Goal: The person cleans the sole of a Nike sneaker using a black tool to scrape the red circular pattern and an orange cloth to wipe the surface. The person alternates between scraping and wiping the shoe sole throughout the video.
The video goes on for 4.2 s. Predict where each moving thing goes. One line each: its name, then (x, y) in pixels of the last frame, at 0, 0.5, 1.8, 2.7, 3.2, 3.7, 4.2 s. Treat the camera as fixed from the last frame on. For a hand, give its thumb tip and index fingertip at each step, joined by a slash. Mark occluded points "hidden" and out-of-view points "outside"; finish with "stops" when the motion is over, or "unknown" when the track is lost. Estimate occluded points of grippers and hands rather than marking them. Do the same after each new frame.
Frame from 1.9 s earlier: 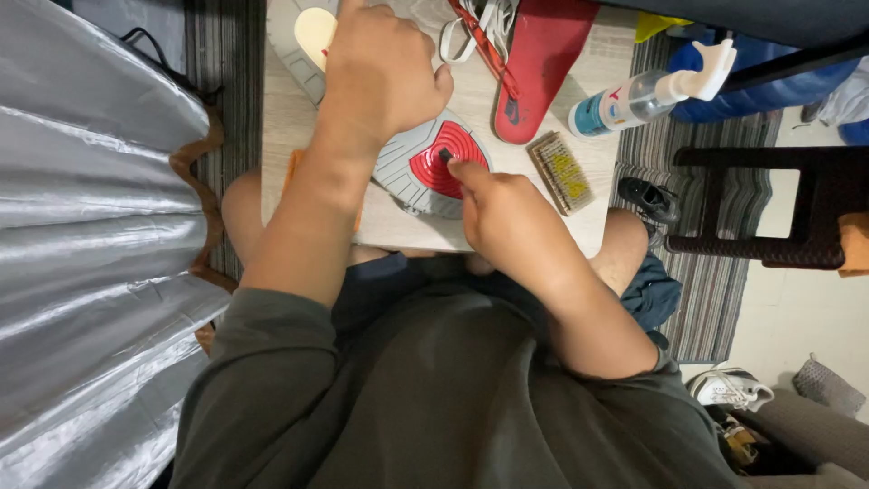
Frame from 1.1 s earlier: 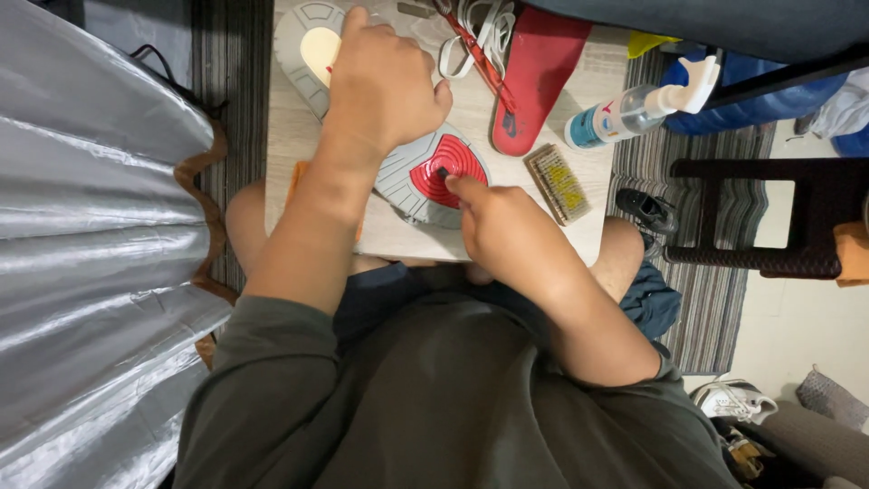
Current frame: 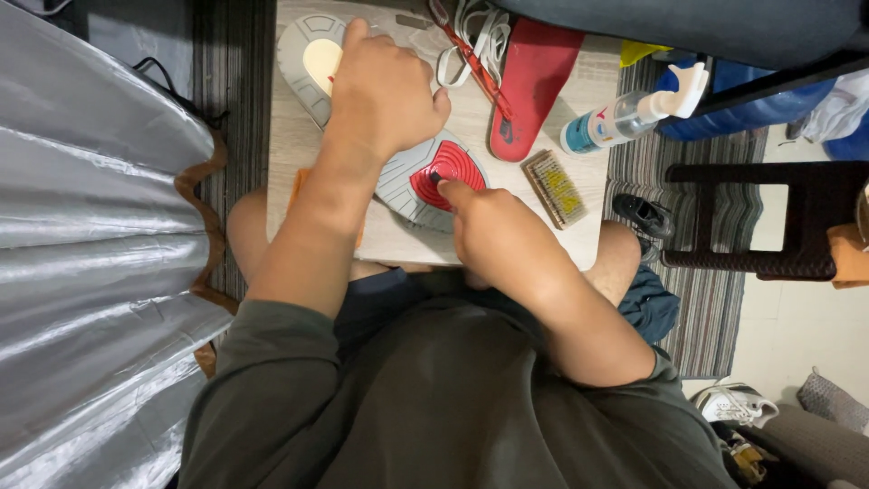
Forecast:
right hand: (465, 217)/(443, 187) (466, 229)/(441, 198) (468, 214)/(448, 189) (463, 208)/(442, 180) (469, 220)/(450, 196) (471, 207)/(451, 189) (491, 205)/(457, 179)

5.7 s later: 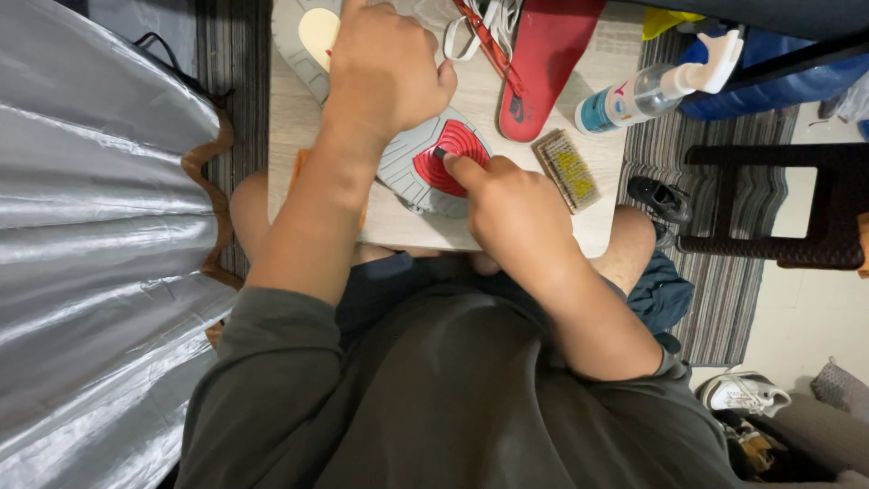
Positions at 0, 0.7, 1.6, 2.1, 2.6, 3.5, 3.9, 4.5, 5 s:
black scraping tool: (440, 153) (447, 154) (456, 151) (450, 145) (448, 149) (447, 161) (446, 164) (454, 142) (457, 145)
right hand: (480, 196)/(452, 159) (485, 190)/(457, 157) (495, 189)/(467, 154) (488, 185)/(460, 150) (485, 189)/(458, 156) (485, 206)/(458, 166) (483, 204)/(455, 162) (498, 184)/(470, 149) (500, 160)/(491, 147)

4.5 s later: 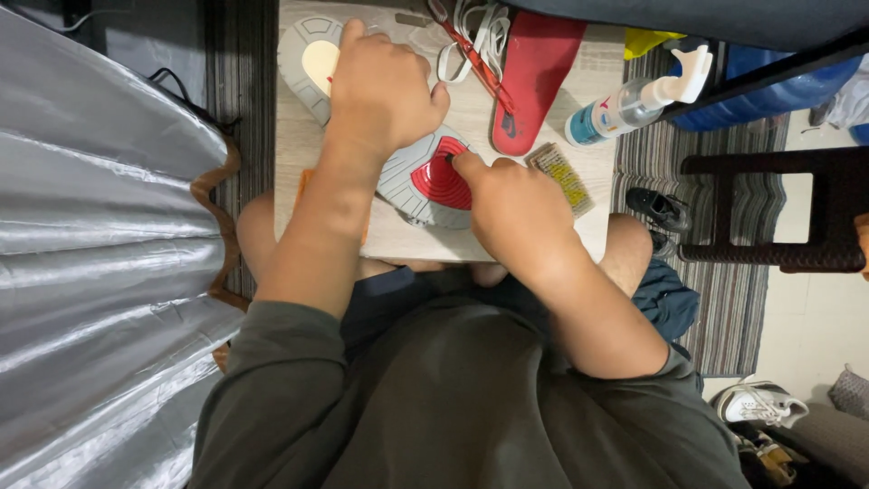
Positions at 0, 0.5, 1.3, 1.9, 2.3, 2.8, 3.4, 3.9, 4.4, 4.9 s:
black scraping tool: (449, 159) (453, 161) (547, 128) (503, 155) (498, 153) (482, 151) (453, 171) (463, 216) (521, 198) (506, 156)
right hand: (493, 196)/(466, 165) (493, 174)/(485, 162) (509, 148)/(502, 145) (462, 152)/(449, 157) (458, 152)/(453, 153) (446, 149)/(449, 148) (431, 159)/(433, 167) (432, 195)/(431, 196) (475, 184)/(462, 179) (466, 159)/(470, 158)

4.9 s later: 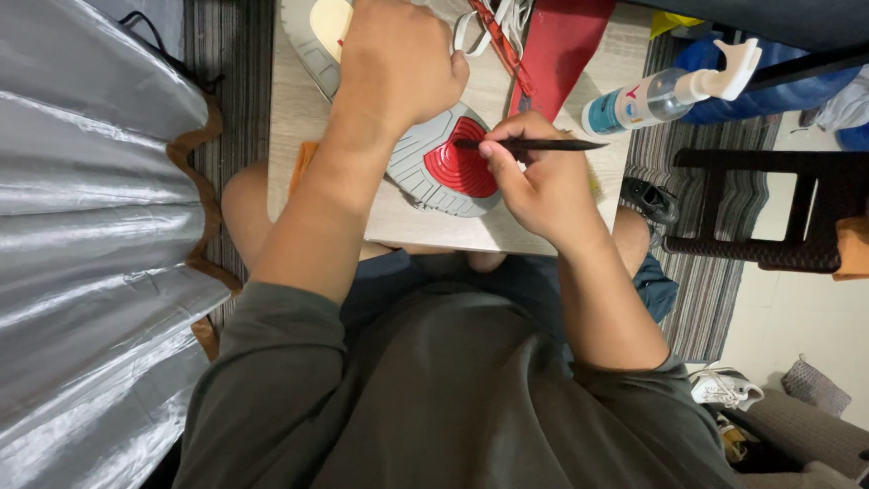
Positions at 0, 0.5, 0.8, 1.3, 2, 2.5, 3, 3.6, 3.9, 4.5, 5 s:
black scraping tool: (531, 144) (492, 162) (509, 141) (490, 114) (537, 155) (529, 157) (504, 143) (509, 132) (520, 132) (564, 172) (589, 208)
left hand: (462, 51)/(424, 57) (461, 49)/(425, 52) (458, 50)/(426, 51) (459, 49)/(428, 55) (460, 52)/(428, 51) (459, 52)/(426, 51) (458, 50)/(425, 50) (460, 50)/(421, 58) (460, 49)/(424, 56) (459, 51)/(429, 53) (454, 58)/(451, 43)
right hand: (487, 144)/(491, 143) (459, 154)/(465, 156) (464, 141)/(472, 147) (454, 131)/(466, 134) (495, 133)/(503, 162) (483, 138)/(488, 156) (453, 150)/(468, 154) (456, 139)/(466, 146) (472, 130)/(480, 143) (518, 150)/(516, 154) (569, 194)/(572, 174)

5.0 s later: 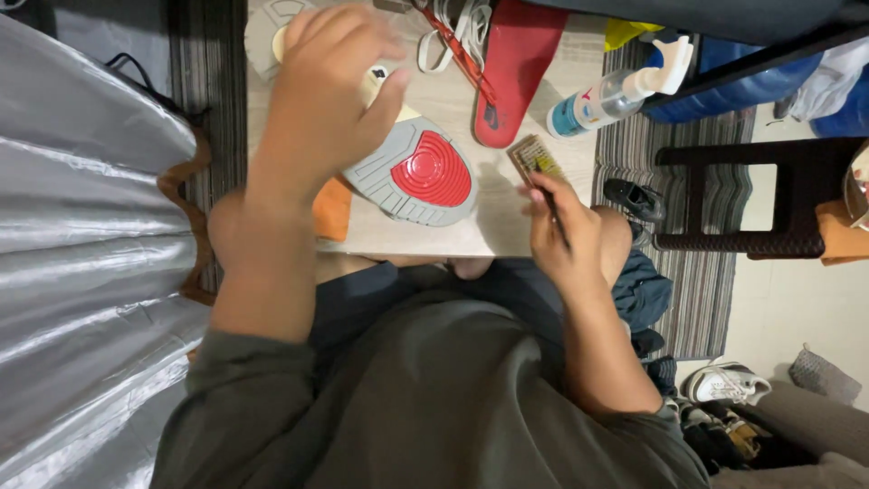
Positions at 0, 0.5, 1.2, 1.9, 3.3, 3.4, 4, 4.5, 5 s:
black scraping tool: (550, 206) (499, 185) stops
orange cloth: (330, 206) (330, 206) (334, 258) (408, 179) (406, 185) (407, 193) (432, 166) (445, 173) (430, 201)
left hand: (403, 75)/(400, 61) (306, 193)/(267, 143) (327, 278)/(325, 250) (432, 76)/(401, 64) (418, 73)/(394, 80) stops
right hand: (533, 195)/(534, 177) (499, 205)/(521, 216) (463, 245)/(481, 219) (385, 212)/(417, 120) (394, 220)/(409, 159) (423, 211)/(410, 166) (432, 172)/(435, 139) (444, 182)/(448, 149) (423, 205)/(426, 177)

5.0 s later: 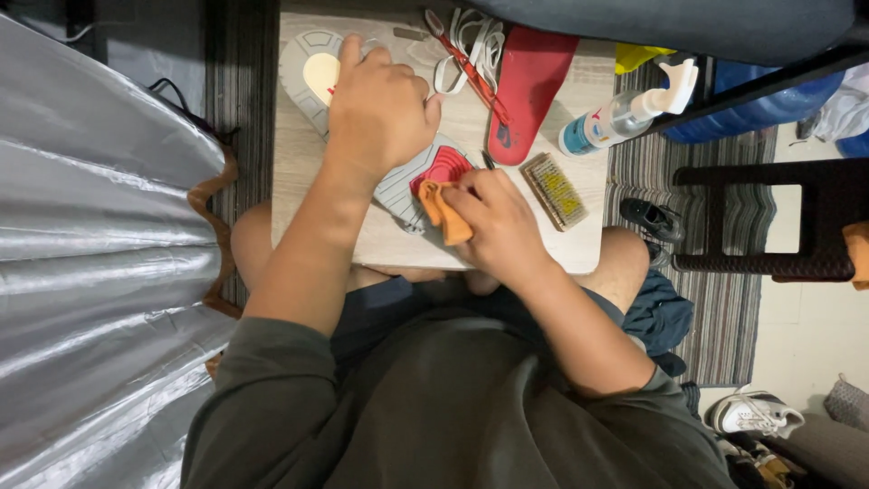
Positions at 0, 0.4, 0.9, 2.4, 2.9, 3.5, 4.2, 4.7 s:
orange cloth: (444, 213) (443, 185) (457, 181) (460, 171) (465, 185) (474, 232) (505, 224) (482, 273)
left hand: (441, 96)/(414, 103) (440, 93)/(412, 100) (440, 95)/(415, 104) (438, 92)/(413, 102) (439, 95)/(416, 100) (438, 88)/(419, 97) (478, 227)/(478, 201) (480, 251)/(482, 235)
right hand: (438, 219)/(441, 192) (445, 189)/(446, 163) (457, 188)/(458, 156) (455, 174)/(455, 156) (462, 194)/(467, 167) (468, 251)/(461, 220) (538, 213)/(544, 209) (552, 248)/(559, 201)

